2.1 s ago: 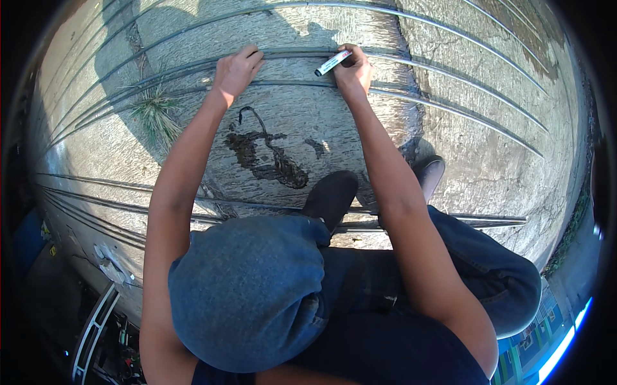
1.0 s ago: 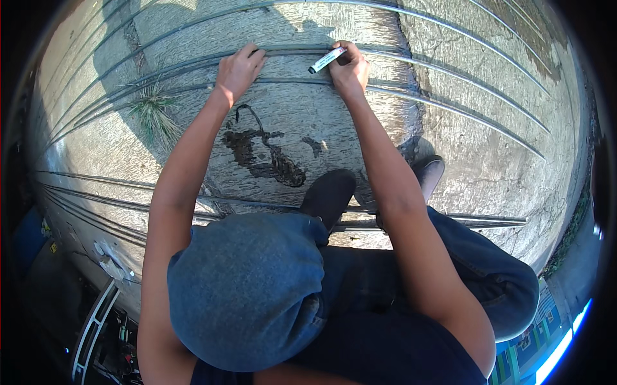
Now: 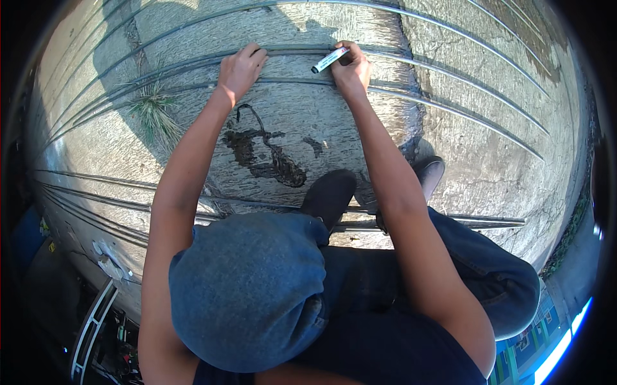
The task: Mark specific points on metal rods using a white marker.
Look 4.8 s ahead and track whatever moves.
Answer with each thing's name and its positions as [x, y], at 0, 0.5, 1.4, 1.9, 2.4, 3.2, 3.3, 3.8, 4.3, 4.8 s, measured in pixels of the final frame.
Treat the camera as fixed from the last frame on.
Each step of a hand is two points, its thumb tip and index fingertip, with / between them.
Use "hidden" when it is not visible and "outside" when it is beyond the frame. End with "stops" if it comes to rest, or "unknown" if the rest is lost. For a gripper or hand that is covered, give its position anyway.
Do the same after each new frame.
white marker: [330, 60] [334, 57] [297, 55] [294, 53] [369, 61] [325, 54] [325, 54] [388, 19] hidden hidden
shorter metal rod: [135, 85] [134, 86] [131, 89] [128, 89] [136, 85] [127, 88] [130, 87] [108, 97] stops
left hand: [265, 58]/[263, 55] [267, 56]/[264, 48] [230, 60]/[228, 49] [219, 64]/[218, 55] [220, 63]/[216, 53] [266, 58]/[261, 50] [268, 58]/[263, 49] [205, 71]/[203, 74] [45, 314]/[49, 303] unknown
right hand: [333, 58]/[336, 49] [326, 56]/[342, 41] [300, 56]/[296, 38] [296, 55]/[291, 38] [365, 60]/[376, 49] [328, 56]/[327, 41] [322, 54]/[323, 38] [380, 19]/[375, 4] unknown

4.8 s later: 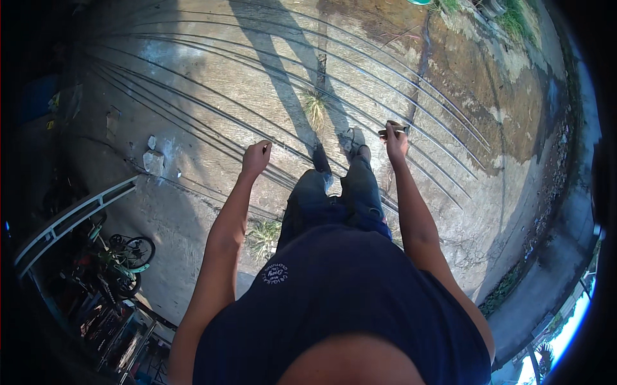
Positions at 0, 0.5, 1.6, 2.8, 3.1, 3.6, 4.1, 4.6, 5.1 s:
white marker: [393, 131] [327, 87] [211, 44] [240, 59] [250, 57] stops
black marker cap: [265, 148] [228, 97] [165, 47] [219, 55] hidden hidden hidden hidden hidden
left hand: [270, 145]/[270, 143] [235, 94]/[235, 93] [167, 46]/[169, 46] [220, 56]/[222, 56] [235, 58]/[236, 56] stops
right hand: [387, 124]/[387, 124] [316, 83]/[320, 78] [204, 39]/[211, 40] [233, 57]/[237, 58] [244, 56]/[245, 58] stops

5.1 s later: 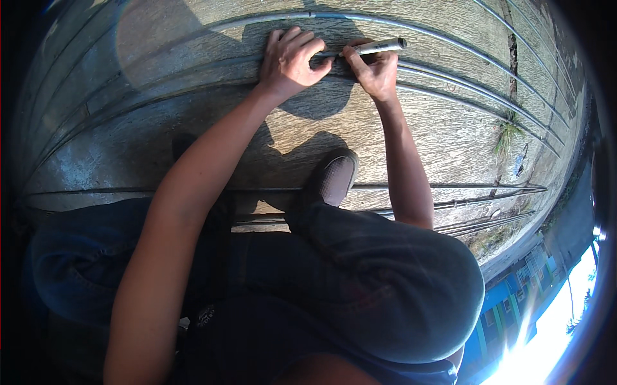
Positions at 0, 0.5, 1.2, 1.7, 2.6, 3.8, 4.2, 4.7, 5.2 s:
white marker: [377, 46] [377, 46] [374, 46] [378, 46] [377, 46] [380, 80] [347, 77] [335, 68] [382, 81]
black marker cap: hidden hidden hidden hidden hidden [284, 56] [208, 15] [224, 38] [243, 49]
shorter metal rod: [489, 95] [489, 95] [489, 95] [489, 95] [489, 95] [492, 101] [484, 98] [428, 80] [366, 66]
left hand: [328, 59]/[318, 51] [329, 58]/[319, 51] [329, 59]/[318, 51] [328, 58]/[318, 50] [325, 57]/[319, 51] [299, 49]/[298, 40] outside [246, 20]/[243, 16] [301, 71]/[293, 73]
right hand: [345, 50]/[346, 48] [346, 47]/[346, 45] [344, 52]/[345, 51] [347, 48]/[346, 46] [348, 49]/[346, 49] [384, 78]/[374, 62] [345, 71]/[334, 57] [330, 69]/[325, 46] [391, 76]/[379, 63]

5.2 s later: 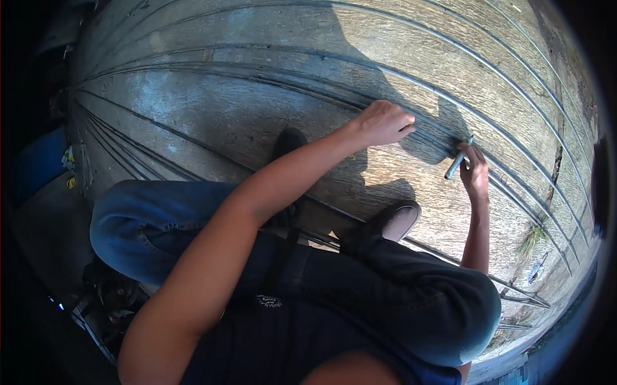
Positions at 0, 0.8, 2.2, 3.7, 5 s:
white marker: [458, 161] [442, 156] [477, 165] [348, 101] [456, 157]
black marker cap: [384, 91] [391, 112] [367, 101] hidden hidden
shorter metal rod: [443, 146] [407, 127] [364, 109] [221, 71] [290, 79]
left hand: [410, 128]/[403, 127] [402, 115]/[399, 109] [372, 114]/[351, 100] [255, 76]/[247, 69] [305, 86]/[303, 78]
right hand: [465, 159]/[461, 146] [444, 152]/[446, 140] [461, 156]/[471, 148] [336, 98]/[346, 87] [452, 149]/[464, 143]

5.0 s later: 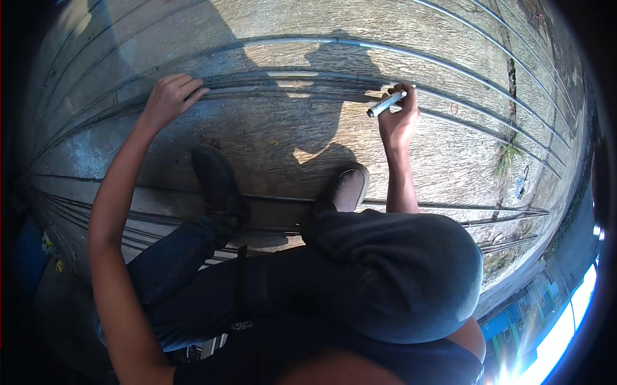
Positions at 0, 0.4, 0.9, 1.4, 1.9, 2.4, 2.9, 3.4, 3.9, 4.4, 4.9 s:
white marker: [389, 102] [371, 102] [376, 99] [364, 96] [355, 95] [354, 96] [354, 97] [354, 97] [354, 97] [368, 97] [396, 93]
shorter metal rod: [169, 100] [171, 91] [179, 84] [168, 87] [168, 89] [165, 93] [164, 93] [164, 91] [165, 90] [236, 85] [236, 85]
left hand: [203, 91]/[198, 85] [331, 96]/[330, 83] [335, 89]/[335, 82] [325, 87]/[324, 78] [329, 86]/[333, 77] [331, 86]/[333, 78] [328, 86]/[334, 77] [332, 84]/[333, 72] [333, 83]/[332, 71] [336, 88]/[329, 79] [274, 107]/[282, 101]
right hand: [382, 95]/[393, 85] [369, 96]/[379, 88] [368, 92]/[383, 87] [355, 88]/[370, 83] [347, 86]/[362, 81] [345, 85]/[361, 82] [345, 85]/[362, 81] [347, 86]/[363, 82] [350, 86]/[360, 83] [357, 85]/[375, 80] [378, 80]/[376, 76]

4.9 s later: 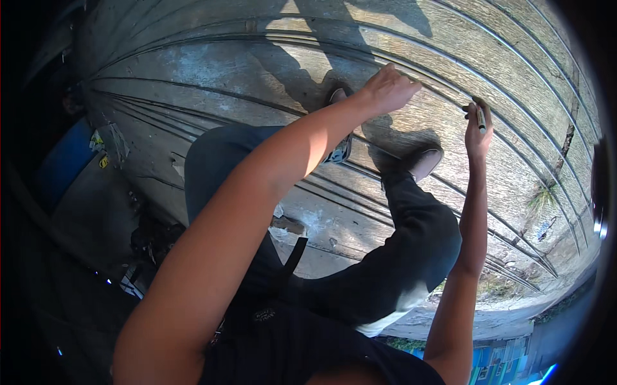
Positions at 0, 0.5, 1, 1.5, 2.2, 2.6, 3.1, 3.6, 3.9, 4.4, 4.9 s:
white marker: [480, 116] [454, 165] [260, 55] [118, 69] [108, 90] [161, 40] [179, 31] stops
black marker cap: hidden hidden [113, 183] [80, 149] [124, 86] [150, 61] hidden hidden hidden hidden hidden
left hand: [405, 90]/[410, 88] [212, 157]/[214, 152] [109, 178]/[116, 173] [77, 145]/[83, 140] [93, 106]/[95, 104] [149, 62]/[152, 58] [173, 46]/[171, 43] stops
right hand: [473, 103]/[472, 98] [413, 157]/[420, 153] [223, 68]/[247, 63] [115, 81]/[128, 73] [106, 87]/[114, 84] [157, 43]/[162, 44] [174, 34]/[180, 34] stops

